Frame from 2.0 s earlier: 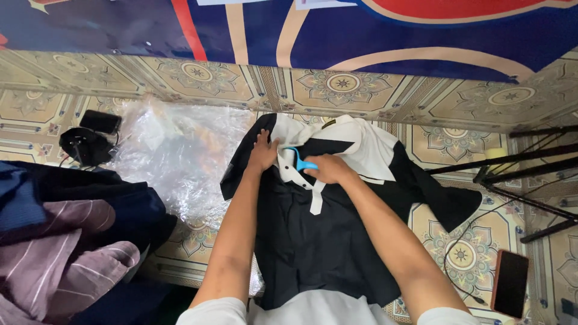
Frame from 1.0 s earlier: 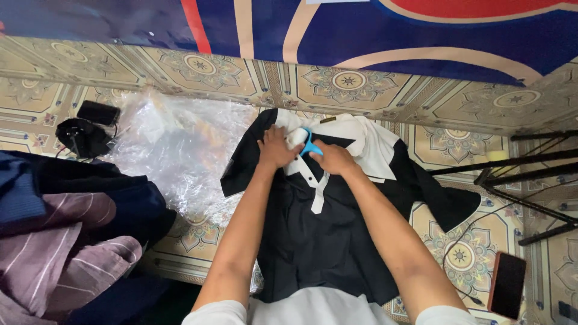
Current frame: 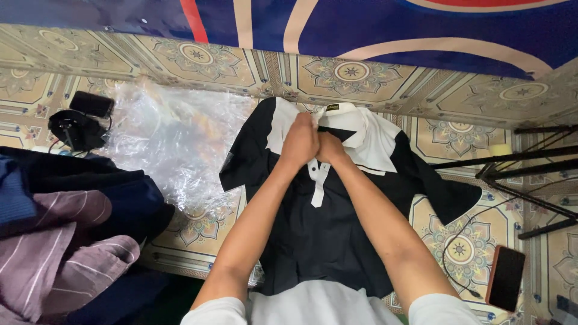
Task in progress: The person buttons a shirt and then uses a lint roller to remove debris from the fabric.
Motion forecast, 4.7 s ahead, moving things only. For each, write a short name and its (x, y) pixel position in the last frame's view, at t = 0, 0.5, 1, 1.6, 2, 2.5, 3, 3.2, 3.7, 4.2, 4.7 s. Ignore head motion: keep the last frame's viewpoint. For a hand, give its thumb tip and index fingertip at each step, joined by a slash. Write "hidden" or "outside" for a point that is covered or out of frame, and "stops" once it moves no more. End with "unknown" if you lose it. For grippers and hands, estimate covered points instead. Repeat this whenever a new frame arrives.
blue lint roller: (325, 136) (333, 129) (322, 124) (339, 133) (327, 130) (367, 144) (357, 152) (349, 153) (331, 157) (335, 150) (341, 142)
black and white buttoned shirt: (325, 199) (328, 199) (329, 198) (329, 200) (335, 199) (337, 200) (338, 200) stops
left hand: (313, 125)/(313, 125) (314, 129)/(316, 125) (323, 145)/(316, 129) (334, 139)/(329, 132) (318, 131)/(318, 121) (357, 145)/(361, 137) (350, 154)/(353, 145) (360, 164)/(372, 152) (321, 153)/(324, 145) (353, 175)/(360, 171) (331, 146)/(332, 139)
right hand: (312, 145)/(312, 138) (330, 133)/(332, 138) (338, 146)/(337, 133) (367, 143)/(374, 145) (388, 134)/(391, 134) (401, 135)/(403, 137) (398, 132)/(395, 135) (397, 131)/(394, 135) (400, 134)/(397, 136) (386, 139)/(385, 142) (389, 141)/(389, 145)

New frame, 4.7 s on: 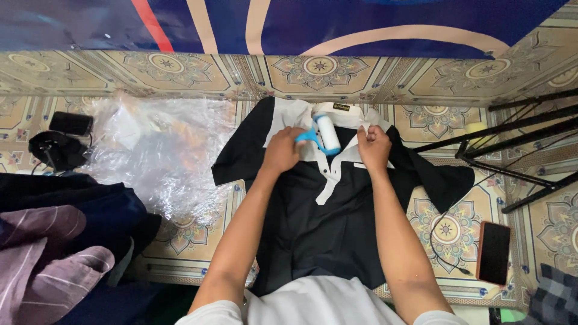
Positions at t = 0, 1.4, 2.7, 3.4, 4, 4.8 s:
blue lint roller: (318, 136) (244, 140) stops
left hand: (304, 141)/(305, 134) (319, 171)/(323, 159) (322, 187)/(323, 185) (322, 187)/(323, 183) (324, 189)/(324, 185) (330, 190)/(326, 185)
right hand: (362, 129)/(363, 133) (329, 162)/(337, 156) (330, 185)/(330, 181) (331, 184)/(330, 181) (330, 188)/(331, 183) (332, 190)/(329, 184)

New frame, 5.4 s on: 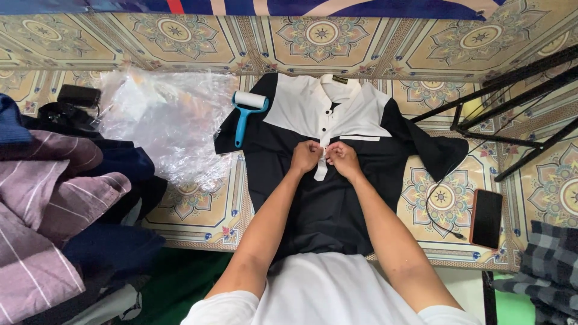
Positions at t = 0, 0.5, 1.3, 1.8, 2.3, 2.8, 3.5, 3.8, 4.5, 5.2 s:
left hand: (321, 151)/(320, 149) (322, 152)/(320, 149) (323, 154)/(325, 147) (322, 154)/(327, 150) (316, 129)/(319, 124) (320, 128)/(319, 126) (319, 124)/(318, 124) (319, 125)/(319, 124) (324, 124)/(320, 123) (317, 125)/(318, 122)
right hand: (329, 152)/(327, 150) (327, 152)/(328, 150) (324, 131)/(337, 132) (329, 145)/(340, 142) (336, 133)/(336, 129) (326, 126)/(330, 127) (328, 124)/(330, 125) (324, 125)/(328, 125) (325, 126)/(324, 123) (325, 129)/(321, 120)

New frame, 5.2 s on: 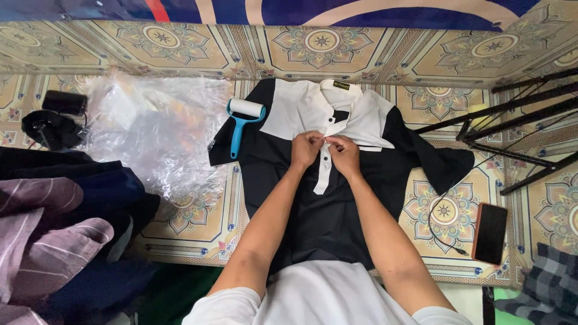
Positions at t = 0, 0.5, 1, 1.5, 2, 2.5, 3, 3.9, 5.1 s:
left hand: (322, 140)/(322, 138) (322, 142)/(321, 139) (325, 139)/(323, 136) (325, 138)/(325, 136) (329, 142)/(329, 139) (330, 123)/(333, 118) (331, 122)/(331, 121) (330, 121)/(332, 118) (329, 128)/(328, 124)
right hand: (330, 145)/(326, 136) (328, 140)/(327, 138) (327, 141)/(328, 139) (331, 138)/(330, 136) (341, 131)/(343, 134) (343, 130)/(349, 126) (348, 127)/(348, 126) (340, 126)/(336, 121) (336, 127)/(332, 126)

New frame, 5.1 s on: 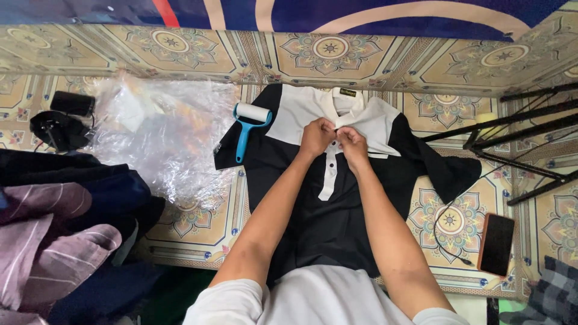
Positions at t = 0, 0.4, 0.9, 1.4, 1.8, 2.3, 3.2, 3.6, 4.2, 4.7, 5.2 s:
blue lint roller: (247, 125) (247, 125) (247, 125) (178, 139) (176, 134) stops
black and white buttoned shirt: (327, 190) (326, 191) (326, 191) (326, 191) (326, 191) (321, 198) (324, 202) (322, 203) stops
left hand: (333, 134)/(333, 130) (289, 131)/(290, 122) (248, 141)/(239, 133) (194, 155)/(172, 145) (278, 184)/(260, 173) (252, 202)/(251, 193) (269, 209)/(259, 195) (259, 208)/(246, 208) (247, 215)/(232, 214) (241, 218)/(235, 211) (242, 246)/(242, 234)
right hand: (340, 134)/(337, 132) (340, 151)/(338, 148) (337, 177)/(334, 166) (336, 176)/(334, 167) (336, 178)/(335, 168) (339, 183)/(341, 170) (401, 213)/(406, 216) (391, 223)/(410, 215) (409, 219)/(419, 225) (399, 223)/(402, 227) (389, 250)/(388, 236)

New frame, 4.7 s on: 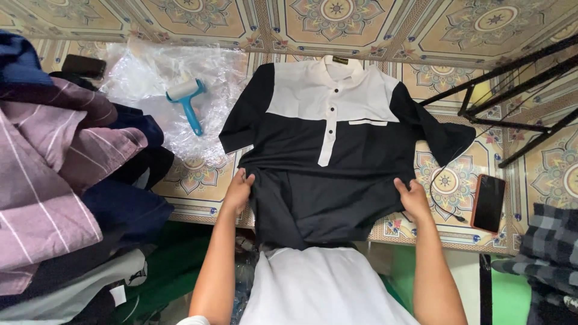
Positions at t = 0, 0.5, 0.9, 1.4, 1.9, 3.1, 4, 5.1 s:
left hand: (250, 174)/(243, 170) (252, 194)/(251, 187) (238, 226)/(232, 219) (262, 179)/(251, 170) (312, 156)/(308, 135) (267, 79)/(262, 57) (320, 107)/(317, 87) (312, 147)/(307, 126)
right hand: (399, 179)/(401, 185) (390, 209)/(388, 199) (413, 223)/(420, 226) (418, 215)/(426, 221) (345, 154)/(354, 138) (387, 85)/(396, 77) (329, 102)/(333, 86) (330, 137)/(333, 119)

